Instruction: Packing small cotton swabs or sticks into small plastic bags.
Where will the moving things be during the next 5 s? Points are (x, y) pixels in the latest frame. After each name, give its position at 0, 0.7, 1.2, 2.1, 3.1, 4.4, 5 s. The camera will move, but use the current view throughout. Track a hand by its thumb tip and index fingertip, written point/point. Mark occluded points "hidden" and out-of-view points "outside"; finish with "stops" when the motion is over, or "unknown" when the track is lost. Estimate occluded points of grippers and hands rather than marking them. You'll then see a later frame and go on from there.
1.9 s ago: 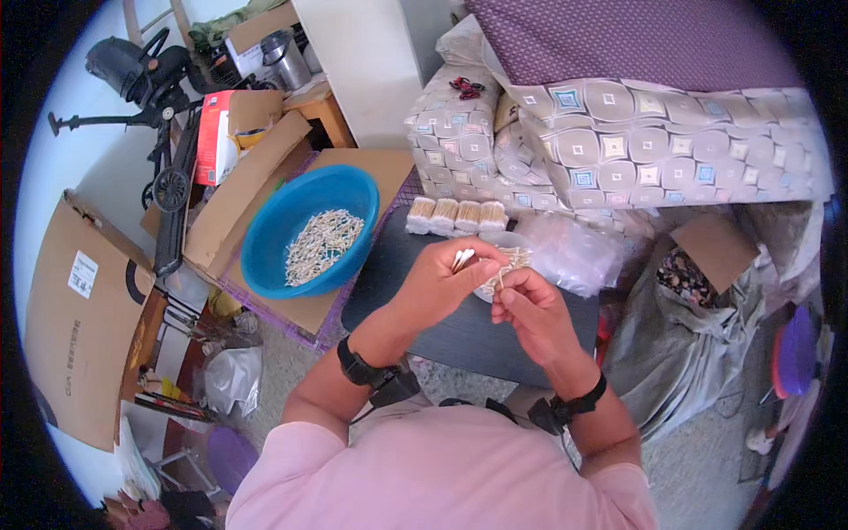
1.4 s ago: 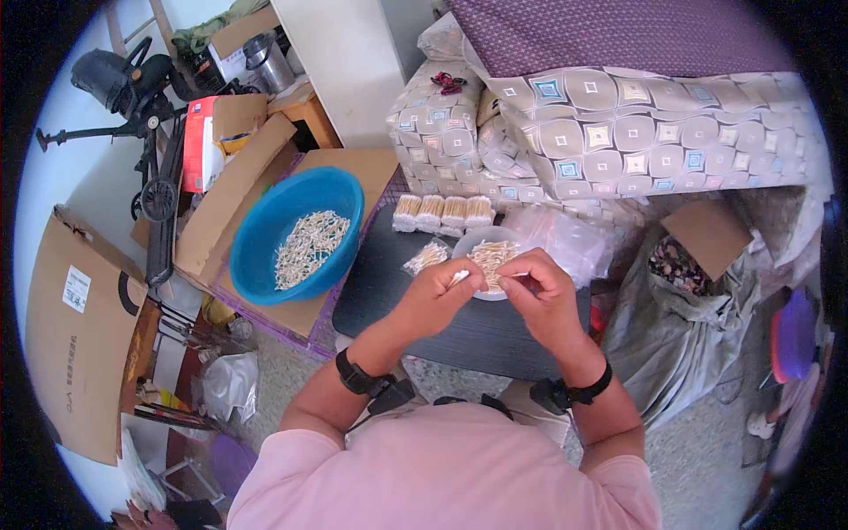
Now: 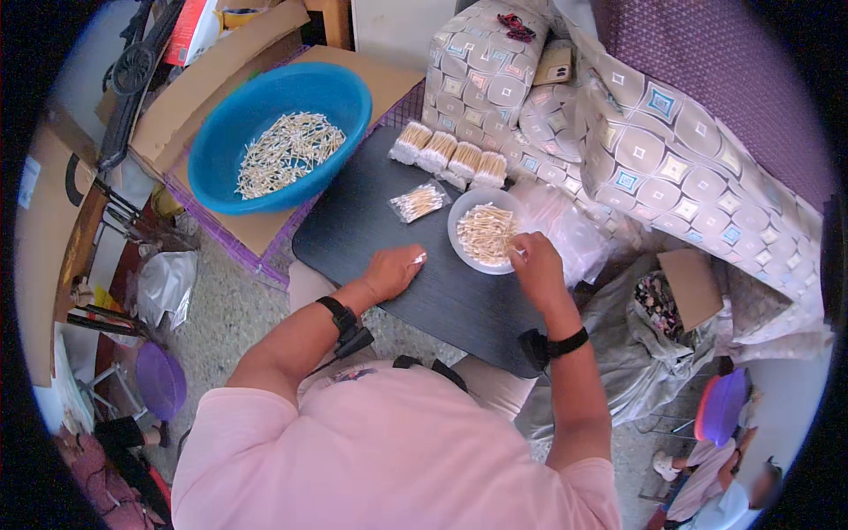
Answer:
small bunch of cotton swabs: (420, 258) (419, 258) (442, 251) (442, 259) (453, 292) (428, 306) (423, 305)
red plastic bag with yellow print: (581, 320) (581, 320) (581, 320) (581, 320) (581, 320) (543, 319) (541, 308)
single cotton swab: (514, 249) (524, 242) (480, 260) (472, 272) (537, 305) hidden hidden
left hand: (423, 261)/(418, 261) (422, 258)/(418, 256) (467, 259)/(468, 260) (468, 267)/(472, 264) (462, 299)/(455, 294) (433, 308)/(434, 305) (427, 306)/(429, 303)
right hand: (512, 253)/(515, 243) (526, 243)/(528, 242) (496, 267)/(498, 263) (471, 285)/(476, 282) (541, 312)/(541, 306) (527, 328)/(528, 324) (551, 284)/(545, 281)

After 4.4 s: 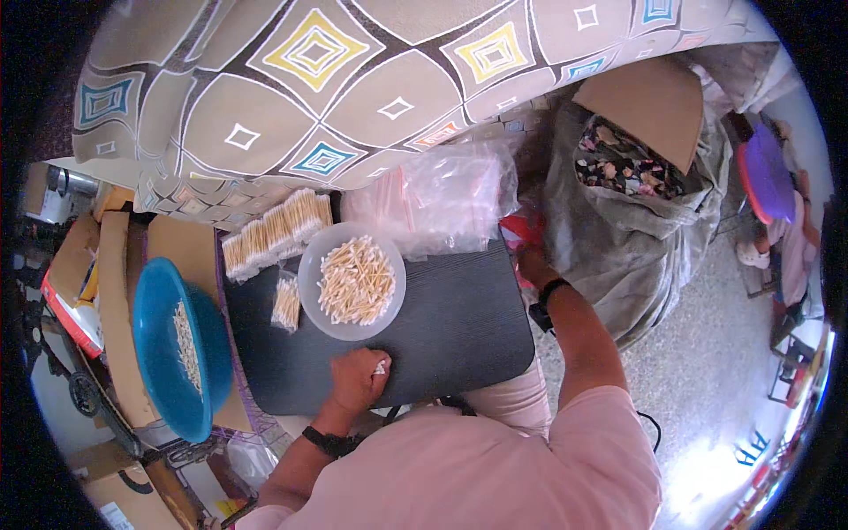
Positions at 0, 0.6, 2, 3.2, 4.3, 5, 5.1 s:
red plastic bag with yellow print: (522, 238) (509, 235) (514, 219) (516, 213) (519, 223) (521, 240) (526, 240)
right hand: (516, 256)/(516, 250) (501, 199)/(494, 201) (512, 181)/(513, 175) (519, 188)/(517, 172) (512, 187)/(503, 180) (512, 255)/(502, 238) (503, 243)/(500, 229)

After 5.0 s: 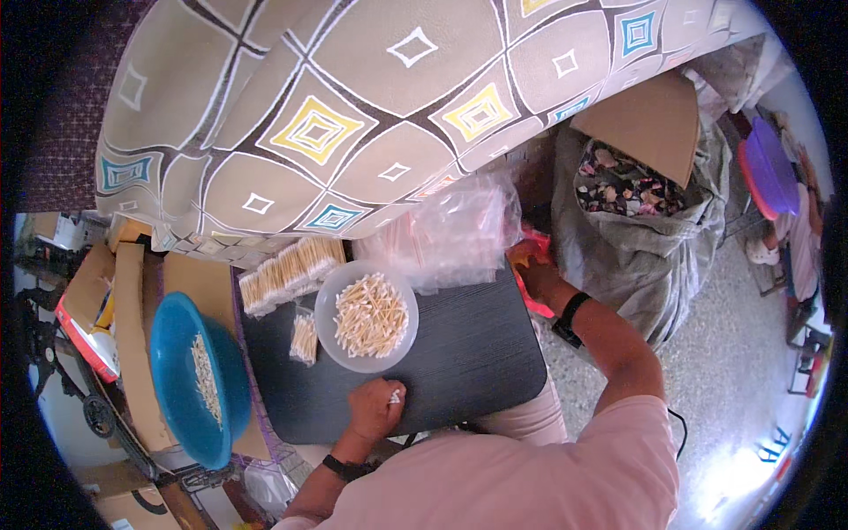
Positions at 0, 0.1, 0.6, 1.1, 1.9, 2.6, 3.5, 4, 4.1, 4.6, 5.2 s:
red plastic bag with yellow print: (534, 265) (540, 266) (538, 267) (515, 247) (541, 230) (531, 223) (528, 212) (529, 208) (527, 209) (534, 242) (527, 243)
left hand: (402, 392)/(400, 390) (405, 391)/(402, 389) (404, 390)/(403, 390) (399, 392)/(395, 392) (402, 391)/(398, 391) (396, 402)/(394, 404) (394, 400)/(392, 402) (399, 405)/(393, 408) (399, 398)/(394, 403) (404, 384)/(401, 380) (402, 386)/(398, 385)
right hand: (527, 280)/(516, 263) (517, 269)/(513, 255) (539, 305)/(537, 308) (502, 262)/(497, 277) (528, 244)/(518, 242) (535, 233)/(533, 224) (477, 249)/(471, 240) (490, 246)/(486, 240) (495, 250)/(491, 245) (517, 273)/(513, 271) (526, 260)/(523, 247)

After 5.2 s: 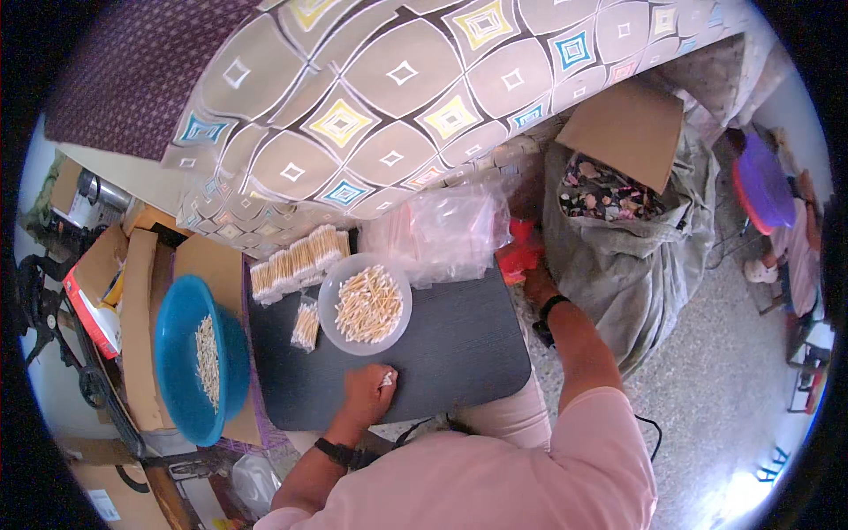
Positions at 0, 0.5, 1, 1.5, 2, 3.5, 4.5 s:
small bunch of cotton swabs: (387, 379) (385, 384) (388, 391) (402, 364) (344, 362) (353, 356) (380, 357)
red plastic bag with yellow print: (519, 252) (518, 254) (524, 251) (517, 274) stops
single cotton swab: hidden hidden hidden hidden hidden (377, 340) (396, 343)
left hand: (395, 378)/(391, 378) (392, 379)/(389, 380) (392, 386)/(390, 389) (400, 365)/(398, 364) (352, 362)/(365, 362) (357, 354)/(372, 352) (388, 359)/(385, 353)
right hand: (521, 274)/(519, 261) (519, 257)/(521, 246) (523, 268)/(529, 258) (534, 288)/(530, 287) (485, 304)/(478, 294) (400, 336)/(399, 331) (405, 333)/(402, 326)

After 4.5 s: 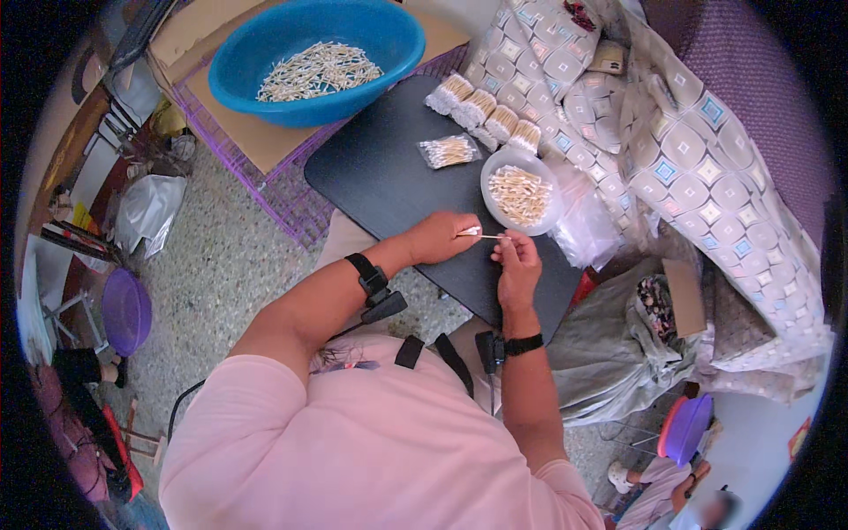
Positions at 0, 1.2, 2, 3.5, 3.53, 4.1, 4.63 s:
small bunch of cotton swabs: (470, 232) (474, 239) (474, 255) (475, 249) (475, 249) (473, 251) (477, 219)
small clear bag partly filled with swabs: (449, 151) (449, 151) (449, 151) (429, 214) (430, 215) (420, 215) (423, 218)
left hand: (479, 239)/(474, 234) (486, 256)/(482, 260) (468, 276)/(467, 263) (409, 210)/(418, 203) (414, 206)/(423, 200) (438, 196)/(441, 195) (438, 201)/(440, 198)
right hand: (505, 239)/(505, 233) (474, 263)/(490, 224) (469, 258)/(472, 249) (490, 252)/(489, 249) (490, 252)/(489, 249) (488, 253)/(488, 250) (489, 229)/(491, 225)

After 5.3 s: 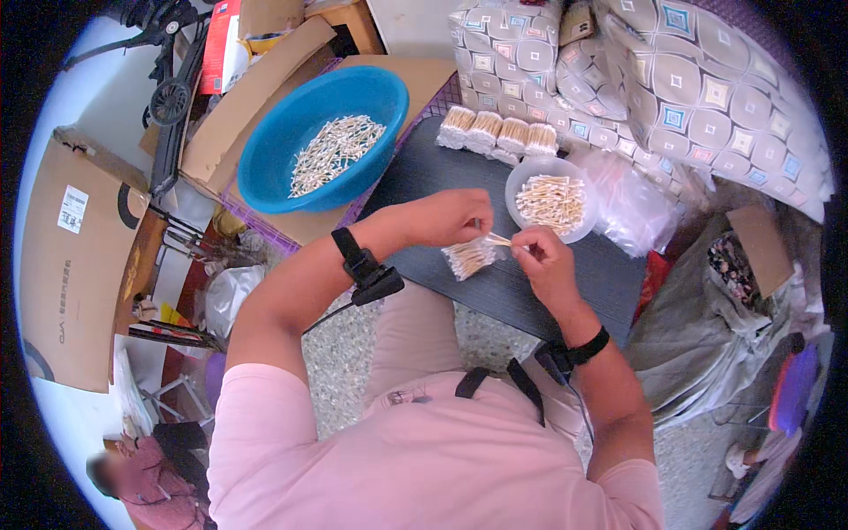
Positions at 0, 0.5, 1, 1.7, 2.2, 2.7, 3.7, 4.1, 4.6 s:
small clear bag partly filled with swabs: (472, 256) (481, 262) (487, 259) (488, 260) (490, 261) (487, 268) (475, 258) (469, 256) (441, 238)
left hand: (477, 236)/(481, 232) (486, 244)/(489, 241) (486, 242)/(491, 240) (493, 244)/(498, 239) (494, 245)/(499, 241) (497, 251)/(502, 245) (476, 241)/(477, 236) (474, 239)/(475, 234) (441, 224)/(443, 219)
right hand: (516, 250)/(518, 244) (526, 258)/(529, 251) (529, 253)/(530, 246) (523, 252)/(523, 245) (523, 248)/(523, 242) (515, 252)/(516, 245) (499, 267)/(503, 221) (494, 274)/(493, 231) (550, 270)/(545, 259)

